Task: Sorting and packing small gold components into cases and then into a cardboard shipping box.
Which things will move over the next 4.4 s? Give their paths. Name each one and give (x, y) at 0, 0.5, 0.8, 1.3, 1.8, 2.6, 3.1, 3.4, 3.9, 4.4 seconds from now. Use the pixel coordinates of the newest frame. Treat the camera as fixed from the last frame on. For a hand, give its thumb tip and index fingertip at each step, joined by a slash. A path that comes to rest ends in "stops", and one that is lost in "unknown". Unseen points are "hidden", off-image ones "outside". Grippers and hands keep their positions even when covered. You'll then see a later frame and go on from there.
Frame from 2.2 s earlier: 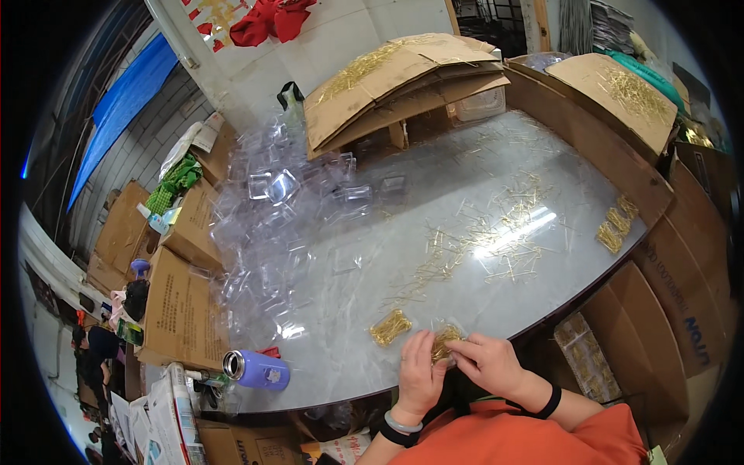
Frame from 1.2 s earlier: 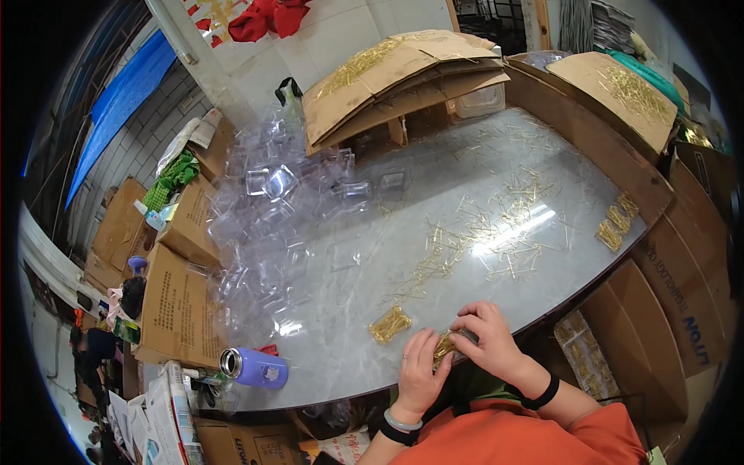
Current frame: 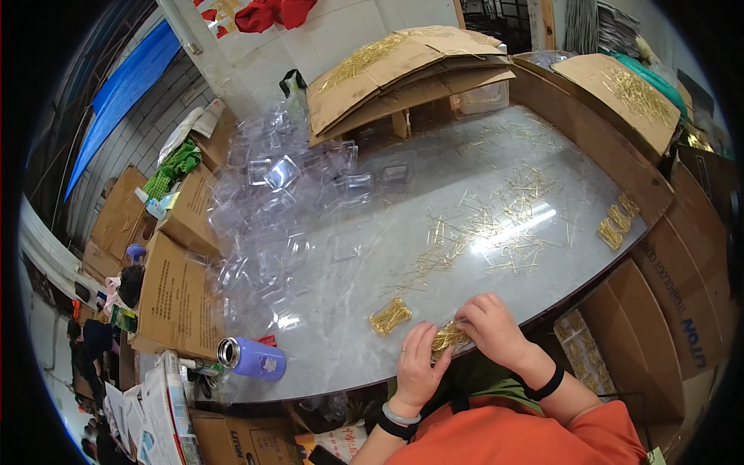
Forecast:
clear plastic case of gold pins: (450, 337) (449, 337) (446, 340) (441, 339) (448, 340) (452, 333) (437, 341) (438, 330) (447, 339) (413, 352)
left hand: (450, 348)/(433, 326) (452, 349)/(432, 324) (456, 353)/(424, 322) (457, 358)/(407, 321) (462, 377)/(412, 313) (446, 350)/(440, 322) (416, 374)/(395, 311) (410, 353)/(398, 313) (450, 343)/(443, 316) (414, 377)/(409, 351)
right hand: (465, 324)/(464, 320) (471, 323)/(464, 316) (463, 322)/(460, 302) (435, 350)/(439, 313) (440, 369)/(442, 324) (453, 362)/(455, 313) (439, 361)/(438, 325) (444, 349)/(443, 315) (459, 351)/(454, 311) (439, 295)/(429, 266)

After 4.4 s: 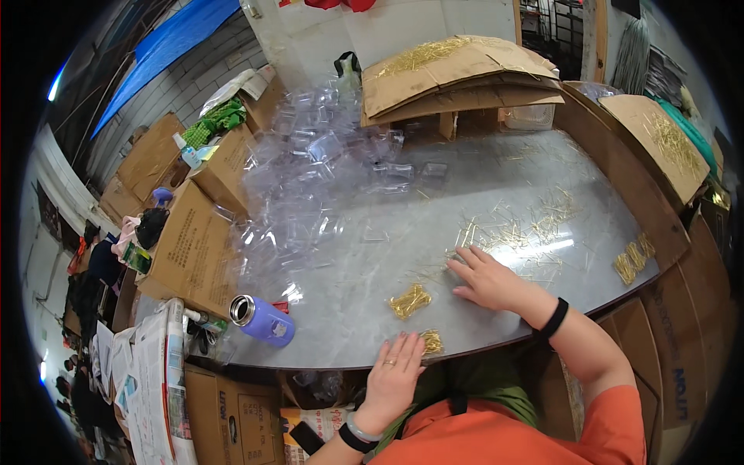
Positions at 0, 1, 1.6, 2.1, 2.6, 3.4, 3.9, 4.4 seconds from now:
clear plastic case of gold pins: (425, 343) (376, 313) stops
small bunch of gold pins: (467, 263) (454, 303) (444, 314) (444, 319) (463, 323) (459, 325) (465, 314) (468, 314)
left hand: (419, 368)/(421, 341) (421, 365)/(412, 347) (445, 341)/(424, 311) (455, 343)/(429, 306) (458, 336)/(451, 310) (462, 334)/(436, 300) (460, 331)/(446, 302) (466, 347)/(458, 306)
right hand: (458, 293)/(454, 264) (455, 330)/(450, 310) (462, 331)/(450, 313) (471, 333)/(461, 317) (454, 295)/(454, 280) (461, 302)/(457, 296) (493, 353)/(495, 340) (482, 350)/(476, 341)

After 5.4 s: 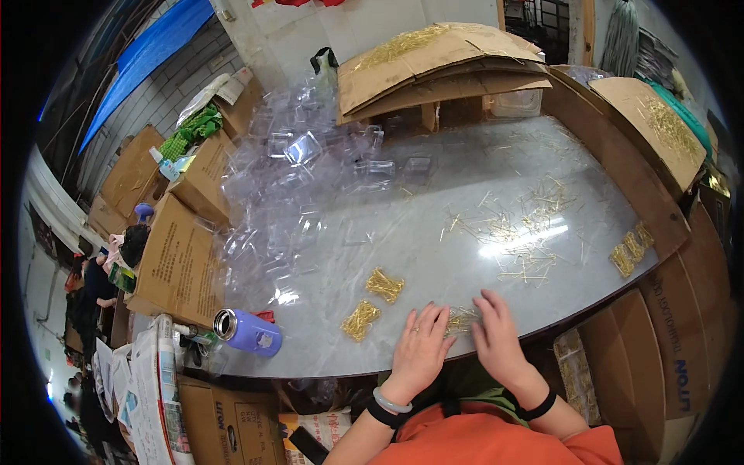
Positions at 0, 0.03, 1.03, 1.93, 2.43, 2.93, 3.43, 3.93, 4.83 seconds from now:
clear plastic case of gold pins: (360, 320) (360, 320) (360, 320) (360, 320) (360, 320) (360, 320) (346, 319) (324, 319) (324, 319)
small bunch of gold pins: (460, 320) (460, 320) (439, 327) (425, 335) (435, 331) (440, 327) (442, 326) (443, 328) (453, 320)
left hand: (451, 338)/(446, 308) (450, 338)/(446, 308) (438, 337)/(436, 306) (432, 349)/(413, 305) (433, 342)/(427, 332) (341, 328)/(337, 321) (320, 318)/(325, 324) (413, 347)/(411, 326) (371, 292)/(364, 293)
right hand: (472, 327)/(475, 301) (469, 329)/(470, 300) (449, 340)/(440, 299) (449, 341)/(435, 321) (460, 339)/(446, 320) (465, 335)/(451, 320) (464, 332)/(454, 316) (465, 332)/(454, 314) (472, 325)/(464, 311)

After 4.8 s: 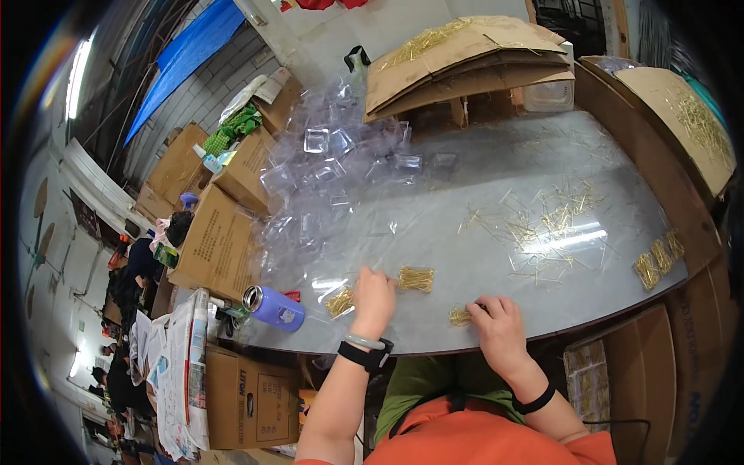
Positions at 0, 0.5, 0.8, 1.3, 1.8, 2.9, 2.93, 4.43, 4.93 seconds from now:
clear plastic case of gold pins: (415, 278) (409, 341) (436, 374) (433, 376) (432, 328) (447, 333) (446, 333) (625, 283) (629, 286)
small bunch of gold pins: (460, 315) (463, 316) (449, 325) (437, 374) hidden hidden hidden hidden hidden
left hand: (390, 281)/(385, 282) (391, 353)/(394, 356) (421, 382)/(421, 386) (424, 383)/(424, 387) (434, 340)/(421, 331) (452, 347)/(441, 309) (452, 347)/(440, 308) (451, 357)/(421, 307) (365, 320)/(341, 296)
right hand: (479, 322)/(472, 307) (483, 323)/(472, 307) (472, 330)/(458, 314) (455, 383)/(443, 368) (451, 325)/(440, 312) (449, 347)/(450, 309) (450, 347)/(451, 309) (610, 305)/(632, 288) (523, 267)/(537, 230)

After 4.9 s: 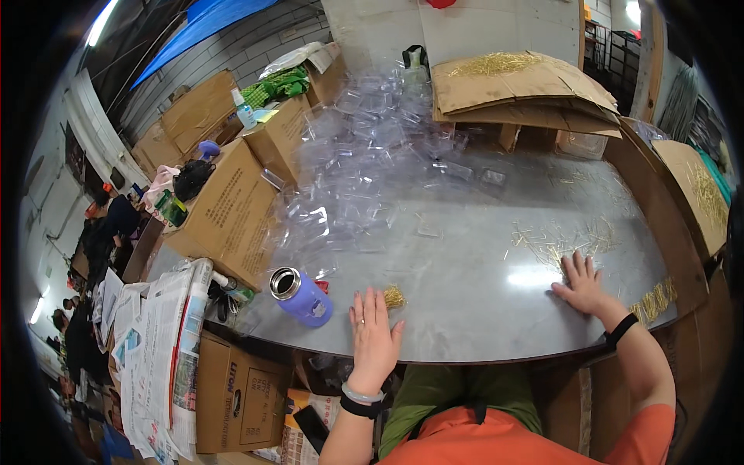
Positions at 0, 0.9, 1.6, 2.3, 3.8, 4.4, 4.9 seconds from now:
clear plastic case of gold pins: (388, 299) (500, 340) (610, 339) (618, 325) outside (590, 448) (595, 444)
clear plastic case of gold pins: (637, 313) (637, 313) (637, 313) (637, 313) outside (608, 435) (614, 422)
loose pile of gold pins: (568, 253) (505, 267) stops
left hand: (401, 323)/(380, 294) (479, 360)/(493, 336) (520, 371)/(529, 331) (498, 357)/(504, 324) (493, 329)/(488, 305) (578, 415)/(592, 383) (600, 416)/(596, 419)
right hand: (552, 290)/(565, 259) (541, 325)/(538, 314) (619, 350)/(618, 343) (628, 332)/(623, 334) outside (593, 451)/(588, 455) (599, 439)/(591, 447)

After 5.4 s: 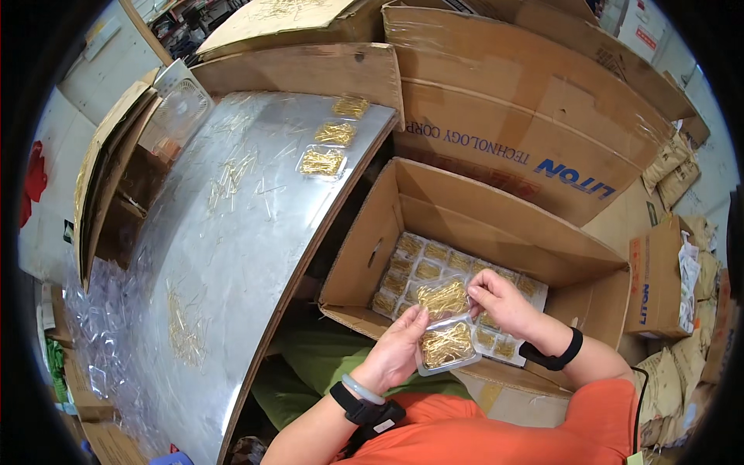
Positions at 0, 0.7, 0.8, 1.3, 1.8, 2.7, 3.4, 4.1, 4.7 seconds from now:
clear plastic case of gold pins: (446, 346) (397, 365) (389, 366) (399, 365) (419, 354) (462, 302) (538, 328) (530, 324) hidden
clear plastic case of gold pins: (443, 299) (532, 343) (528, 347) (525, 357) (525, 354) (525, 354) (525, 354) (525, 354) hidden
left hand: (427, 309)/(440, 305) (370, 335)/(393, 335) (361, 334)/(384, 334) (372, 334)/(396, 335) (394, 329)/(414, 327) (373, 313)/(386, 299) (285, 364)/(299, 357) (278, 375)/(289, 368) (250, 413)/(259, 409)
right hand: (469, 288)/(469, 293) (534, 331)/(532, 330) (531, 337)/(530, 336) (529, 347)/(529, 345) (517, 301)/(519, 300) (472, 285)/(472, 283) (540, 316)/(539, 314) (481, 223)/(480, 219) (358, 150)/(361, 153)

